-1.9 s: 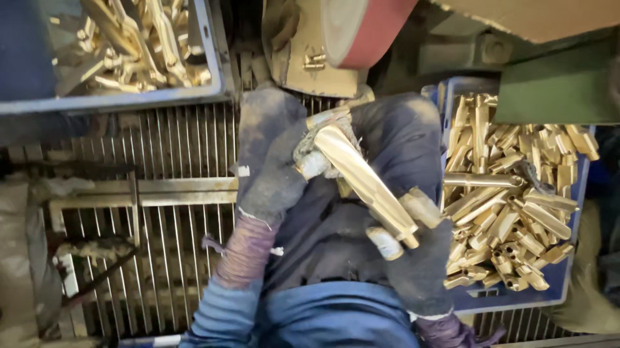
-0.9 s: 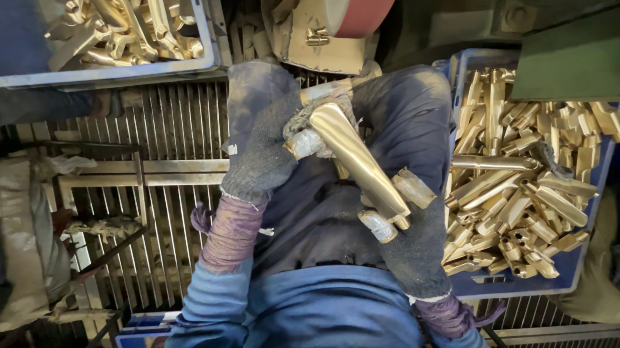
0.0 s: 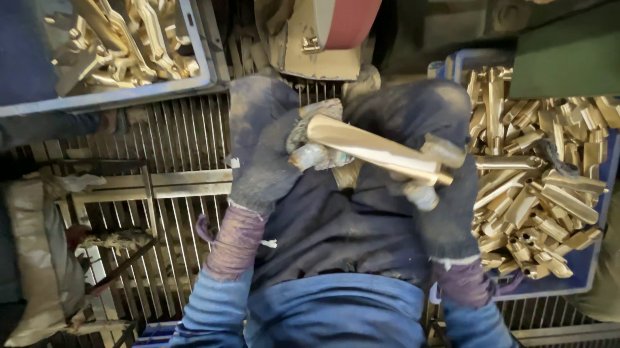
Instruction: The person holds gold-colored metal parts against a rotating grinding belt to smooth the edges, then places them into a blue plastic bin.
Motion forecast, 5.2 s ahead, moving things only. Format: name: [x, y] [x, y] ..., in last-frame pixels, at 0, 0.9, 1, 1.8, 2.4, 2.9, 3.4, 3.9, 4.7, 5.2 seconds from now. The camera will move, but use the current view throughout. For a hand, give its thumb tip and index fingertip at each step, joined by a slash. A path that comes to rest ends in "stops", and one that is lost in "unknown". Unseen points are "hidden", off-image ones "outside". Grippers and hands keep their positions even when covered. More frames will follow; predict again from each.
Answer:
brass lever handle: [376, 150] [382, 57] [389, 95] [350, 163] [368, 140] [371, 82] [350, 64] [337, 60] [334, 58] [361, 78]
dirty gray rag: [318, 137] [349, 83] [341, 98] [305, 135] [321, 110] [337, 92] [327, 81] [321, 83] [319, 84] [337, 86]
left hand: [331, 151]/[328, 105] [339, 69]/[346, 63] [319, 93]/[328, 68] [312, 132]/[320, 103] [321, 102]/[332, 86] [327, 61]/[334, 62] [314, 52]/[322, 55] [306, 55]/[313, 61] [303, 58]/[311, 62] [320, 60]/[327, 54]
right hand: [406, 187]/[437, 151] [431, 57]/[432, 57] [413, 120]/[435, 97] [355, 220]/[379, 173] [369, 182]/[393, 146] [360, 90]/[389, 84] [335, 59]/[353, 60] [329, 52]/[335, 50] [317, 43]/[332, 45] [348, 83]/[364, 77]

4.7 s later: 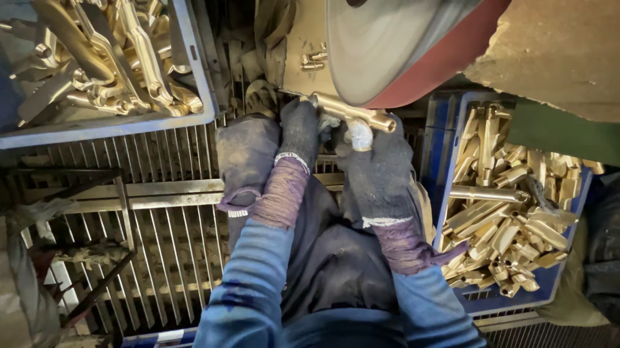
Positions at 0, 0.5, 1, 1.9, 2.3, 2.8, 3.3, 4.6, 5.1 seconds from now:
brass lever handle: [354, 112] [387, 145] [375, 215] [352, 123] [347, 122] [352, 131] [377, 261] [390, 152] [373, 127]
dirty gray rag: [328, 124] [351, 133] [371, 153] hidden hidden hidden [368, 208] [346, 137] [339, 126]
left hand: [313, 97]/[321, 99] [336, 107]/[342, 98] [337, 154]/[342, 130] [334, 86]/[335, 89] [329, 82]/[331, 88] [337, 96]/[332, 94] [344, 212]/[349, 181] [327, 121]/[324, 101] [322, 107]/[320, 91]
right hand: [351, 121]/[361, 114] [391, 182]/[403, 167] [411, 226]/[365, 216] [339, 124]/[351, 100] [333, 120]/[333, 94] [351, 136]/[337, 135] [400, 247]/[353, 244] [406, 198]/[424, 180] [372, 145]/[392, 129]

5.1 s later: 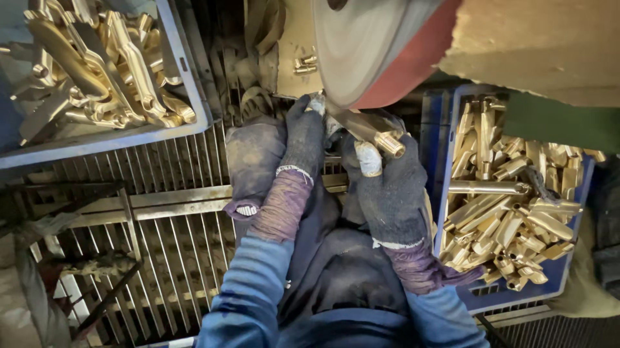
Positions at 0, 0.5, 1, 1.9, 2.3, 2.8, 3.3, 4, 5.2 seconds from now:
brass lever handle: [364, 128] [333, 107] [341, 110] [380, 270] [386, 253] [357, 152] [345, 124] [340, 116] [362, 287]
dirty gray rag: [333, 129] [318, 122] [322, 119] [341, 193] [357, 176] hidden hidden hidden [329, 226]
left hand: [316, 111]/[313, 95] [300, 99]/[303, 95] [306, 101]/[311, 95] [324, 196]/[331, 172] [338, 181]/[346, 156] [316, 115]/[316, 100] [315, 92]/[320, 87] [312, 95]/[317, 94] [318, 235]/[314, 202]
right hand: [360, 145]/[379, 129] [328, 114]/[340, 106] [333, 118]/[349, 110] [413, 301]/[391, 252] [396, 236]/[359, 228] [347, 172]/[352, 153] [334, 117]/[334, 103] [340, 89]/[325, 95] [374, 246]/[345, 243]

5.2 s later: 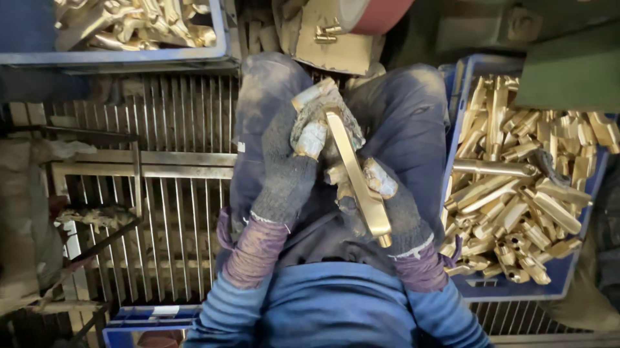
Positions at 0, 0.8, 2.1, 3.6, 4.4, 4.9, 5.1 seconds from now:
brass lever handle: [357, 178] [194, 22] outside stops
brass lever handle: hidden hidden hidden hidden [455, 151] [386, 148] [382, 148]
dirty gray rag: [331, 118] [146, 63] [270, 165] [347, 111] [369, 129] [320, 125] [317, 128]
left hand: [320, 123]/[320, 92] [126, 48]/[115, 40] [284, 148]/[293, 114] [346, 108]/[352, 82] [369, 151]/[374, 96] [346, 146]/[338, 96] [343, 143]/[335, 94]
right hand: [376, 168]/[348, 168] [396, 118]/[370, 109] [472, 155]/[474, 154] [477, 112]/[495, 97] [487, 180]/[489, 163] [402, 189]/[425, 152] [399, 190]/[421, 152]

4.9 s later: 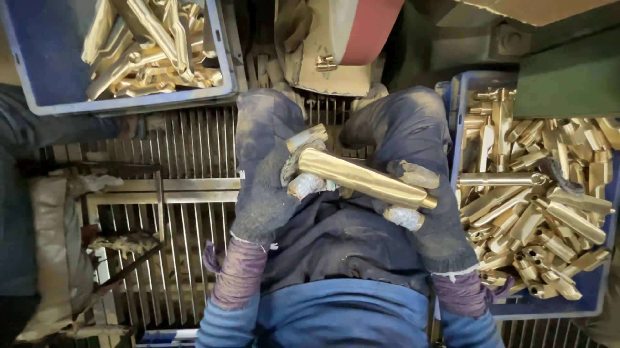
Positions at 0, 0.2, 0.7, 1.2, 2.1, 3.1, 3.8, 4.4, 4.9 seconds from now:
brass lever handle: [366, 179] [363, 179] [367, 177] [382, 189] [372, 200] [367, 185] [377, 136] [372, 79] [364, 68]
dirty gray rag: [302, 164] [300, 167] [305, 164] [318, 203] [312, 177] [309, 152] [320, 121] [337, 100] [332, 90]
left hand: [327, 181]/[317, 137] [324, 179]/[314, 135] [324, 175]/[316, 134] [331, 222]/[330, 172] [319, 186]/[320, 152] [312, 157]/[306, 115] [327, 128]/[318, 95] [329, 89]/[335, 73] [322, 81]/[326, 64]
right hand: [387, 215]/[406, 178] [385, 216]/[403, 179] [389, 216]/[414, 174] [415, 198]/[431, 152] [388, 176]/[369, 156] [395, 219]/[411, 185] [411, 164]/[432, 133] [388, 84]/[411, 62] [376, 69]/[406, 58]

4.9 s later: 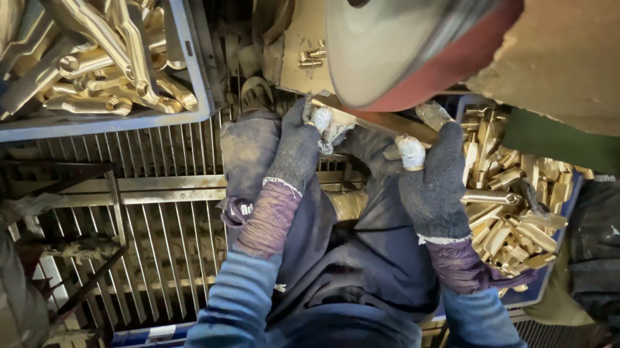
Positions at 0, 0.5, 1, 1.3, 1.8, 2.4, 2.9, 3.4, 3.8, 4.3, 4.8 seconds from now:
brass lever handle: [378, 119] [375, 119] [365, 113] [365, 114] [371, 116] [369, 119] [368, 113] [371, 127] [388, 265] [388, 265] [402, 143]
dirty gray rag: [334, 129] [334, 127] [327, 127] [327, 128] [336, 131] [337, 132] [337, 126] [335, 139] [321, 235] [330, 242] [350, 150]
left hand: [324, 119]/[327, 95] [317, 123]/[323, 92] [318, 104]/[319, 91] [315, 109]/[317, 93] [321, 119]/[327, 98] [327, 111]/[330, 101] [325, 107]/[329, 97] [324, 118]/[326, 111] [341, 259]/[325, 205] [346, 268]/[333, 213] [354, 144]/[340, 126]
right hand: [399, 138]/[431, 124] [397, 134]/[424, 116] [385, 124]/[411, 113] [384, 126]/[415, 117] [393, 131]/[422, 122] [392, 131]/[423, 121] [395, 125]/[418, 115] [396, 143]/[416, 130] [418, 298]/[452, 264] [412, 297]/[443, 254] [457, 167]/[457, 142]

